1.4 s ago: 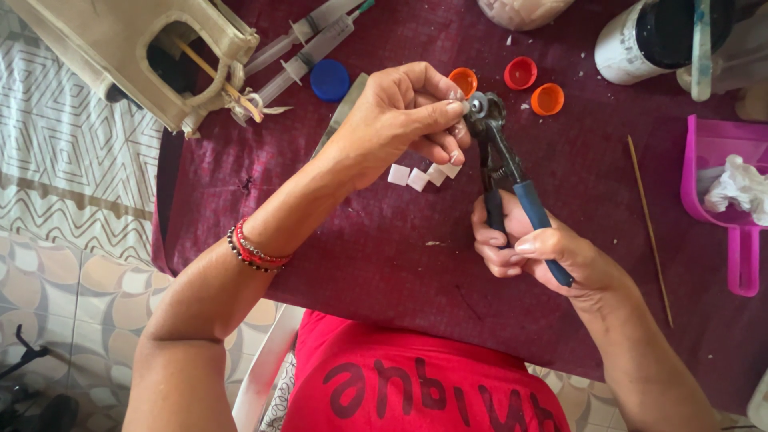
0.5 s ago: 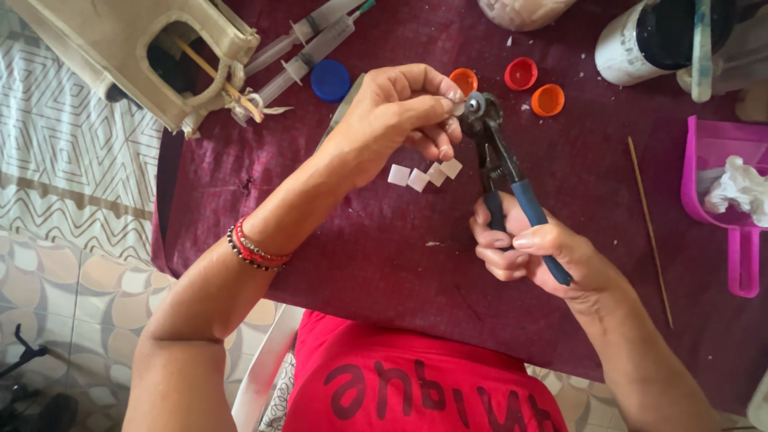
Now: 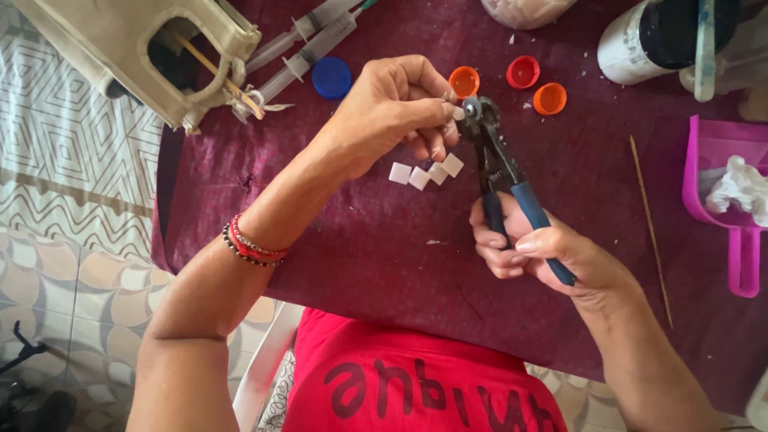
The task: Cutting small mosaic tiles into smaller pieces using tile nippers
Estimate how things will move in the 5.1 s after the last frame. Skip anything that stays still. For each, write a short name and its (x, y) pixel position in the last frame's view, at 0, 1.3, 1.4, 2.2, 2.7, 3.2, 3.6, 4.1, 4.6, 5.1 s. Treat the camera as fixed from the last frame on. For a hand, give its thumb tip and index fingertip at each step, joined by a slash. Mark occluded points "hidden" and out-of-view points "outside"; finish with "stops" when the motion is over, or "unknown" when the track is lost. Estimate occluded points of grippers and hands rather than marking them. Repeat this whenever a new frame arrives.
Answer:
left hand: (457, 110)/(448, 105) (454, 113)/(450, 110) (456, 114)/(451, 112) (454, 114)/(449, 110) (449, 118)/(446, 110) (447, 121)/(446, 112) (447, 121)/(446, 111) (444, 121)/(446, 109) (451, 114)/(443, 105) (455, 109)/(445, 104)

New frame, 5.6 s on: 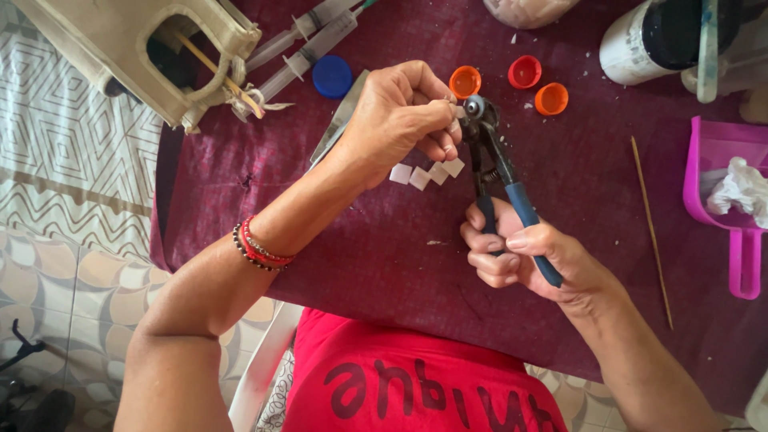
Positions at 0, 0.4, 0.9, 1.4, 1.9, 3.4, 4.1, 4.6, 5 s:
blue-handled tile nippers: (494, 175) (500, 173) (502, 171) (501, 174) (499, 175) (519, 164) (510, 171) (501, 179) (498, 180)
small white tile fragment: (458, 110) (463, 107) (467, 102) (465, 102) (464, 103) (463, 92) (461, 98) (460, 108) (457, 108)
left hand: (458, 112)/(446, 107) (465, 107)/(449, 105) (466, 98)/(451, 101) (466, 98)/(448, 101) (463, 99)/(445, 103) (464, 94)/(462, 93) (461, 104)/(462, 90) (460, 108)/(453, 102) (459, 109)/(453, 105)
right hand: (509, 243)/(480, 228) (521, 245)/(482, 226) (517, 245)/(474, 224) (503, 245)/(478, 225) (501, 245)/(478, 227) (525, 241)/(488, 215) (517, 245)/(482, 221) (508, 253)/(472, 221) (504, 250)/(472, 224)

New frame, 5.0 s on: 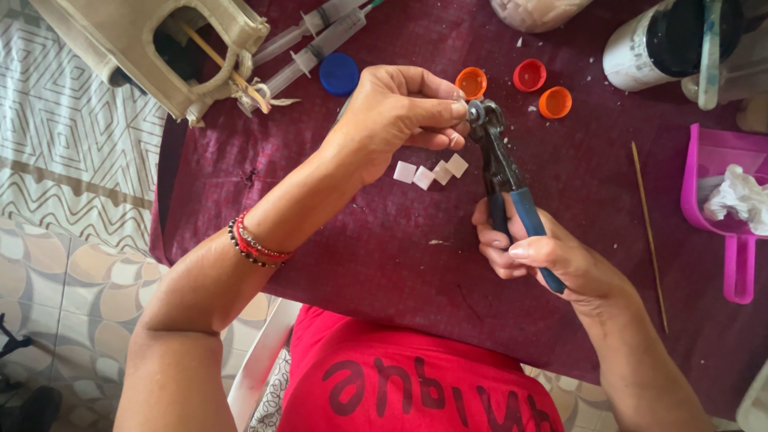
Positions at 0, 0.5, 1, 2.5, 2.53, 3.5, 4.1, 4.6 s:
right hand: (510, 250)/(477, 224) (504, 251)/(481, 230) (501, 249)/(484, 231) (484, 248)/(483, 235) (485, 248)/(483, 235) (491, 259)/(476, 231) (482, 245)/(478, 232) (502, 250)/(476, 229)

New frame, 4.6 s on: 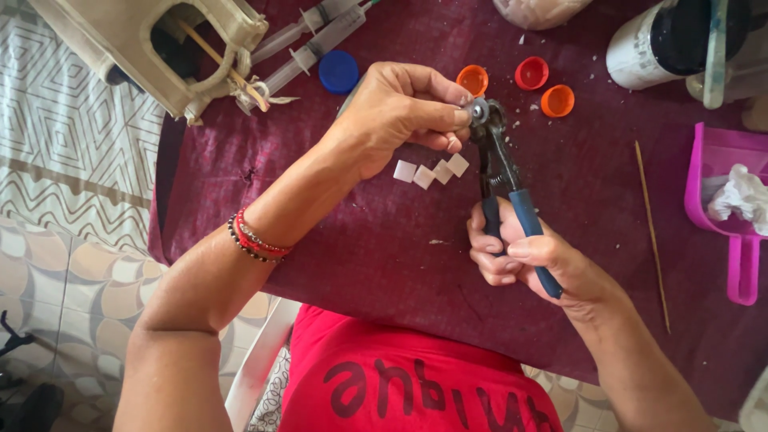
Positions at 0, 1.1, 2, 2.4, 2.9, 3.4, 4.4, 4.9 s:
blue-handled tile nippers: (502, 181) (503, 180) (500, 185) (500, 183) (501, 182) (500, 183) (520, 166) (517, 169)
left hand: (469, 118)/(464, 105) (473, 119)/(466, 96) (466, 126)/(459, 112) (466, 125)/(461, 111) (471, 129)/(477, 111) (471, 127)/(475, 113) (473, 108)/(468, 92) (468, 96)/(456, 91)
right hand: (503, 251)/(477, 229) (515, 245)/(480, 229) (496, 249)/(483, 233) (491, 246)/(486, 234) (512, 247)/(476, 230) (506, 255)/(474, 231) (534, 238)/(499, 217) (530, 241)/(494, 219)

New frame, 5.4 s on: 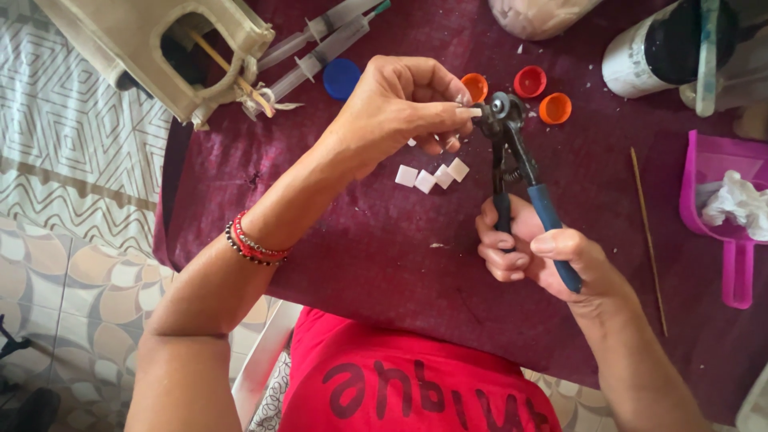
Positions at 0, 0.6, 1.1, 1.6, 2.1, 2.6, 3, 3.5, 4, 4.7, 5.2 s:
blue-handled tile nippers: (516, 175) (504, 187) (503, 186) (502, 189) (500, 190) (498, 192) (496, 192) (505, 184) (520, 172) (502, 191) (499, 194)
small white tile fragment: (472, 112) (465, 121) (460, 125) (459, 128) (458, 129) (456, 131) (455, 132) (466, 120) (471, 102) (463, 130) (455, 134)
left hand: (474, 112)/(466, 106) (462, 125)/(463, 116) (457, 122)/(458, 114) (454, 129)/(450, 119) (451, 127)/(447, 120) (449, 130)/(450, 124) (445, 130)/(449, 123) (465, 123)/(466, 107) (455, 80)/(473, 96) (459, 127)/(454, 121) (448, 132)/(449, 126)
right hand: (533, 247)/(492, 226) (523, 259)/(484, 238) (511, 256)/(491, 237) (528, 257)/(483, 239) (516, 262)/(490, 243) (508, 259)/(489, 244) (509, 258)/(487, 242) (523, 254)/(494, 236) (536, 244)/(501, 226) (523, 263)/(487, 247) (515, 268)/(493, 247)

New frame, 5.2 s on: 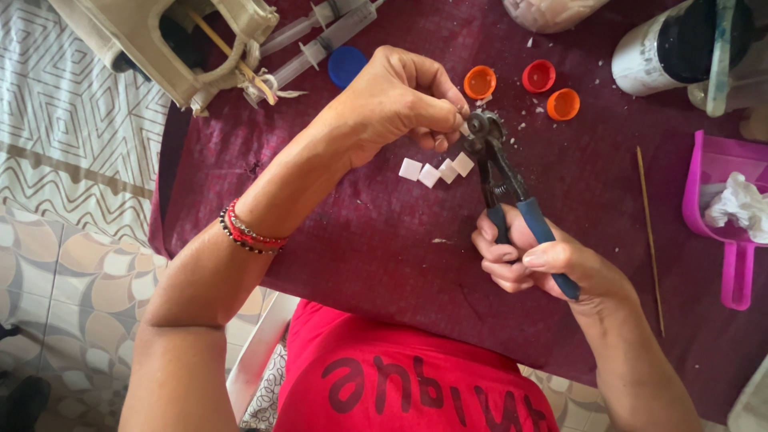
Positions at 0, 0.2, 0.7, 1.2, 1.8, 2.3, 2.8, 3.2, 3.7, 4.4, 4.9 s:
blue-handled tile nippers: (505, 190) (506, 190) (508, 188) (538, 164) (524, 169) (525, 169) (525, 171) (524, 170) (541, 173) (541, 168) (520, 186)
small white tile fragment: (463, 127) (464, 128) (470, 123) (435, 92) (411, 127) (414, 125) (414, 125) (414, 125) hidden hidden hidden
white square mosaic tile: (463, 164) (463, 164) (463, 164) (463, 164) (463, 164) (463, 164) (463, 164) (463, 164) (463, 164) (499, 89) (484, 112)
left hand: (456, 124)/(457, 118) (451, 124)/(459, 117) (464, 121)/(461, 108) (436, 91)/(439, 97) (411, 137)/(398, 138) (401, 143)/(412, 93) (421, 136)/(420, 87) (387, 134)/(407, 79) (431, 131)/(439, 118) (506, 100)/(507, 65) (486, 113)/(500, 107)
right hand: (520, 264)/(497, 243) (519, 260)/(498, 241) (539, 260)/(492, 240) (555, 239)/(511, 218) (542, 245)/(500, 221) (545, 241)/(498, 220) (541, 246)/(496, 223) (542, 244)/(497, 223) (543, 254)/(507, 228) (544, 238)/(512, 219) (524, 257)/(487, 228)

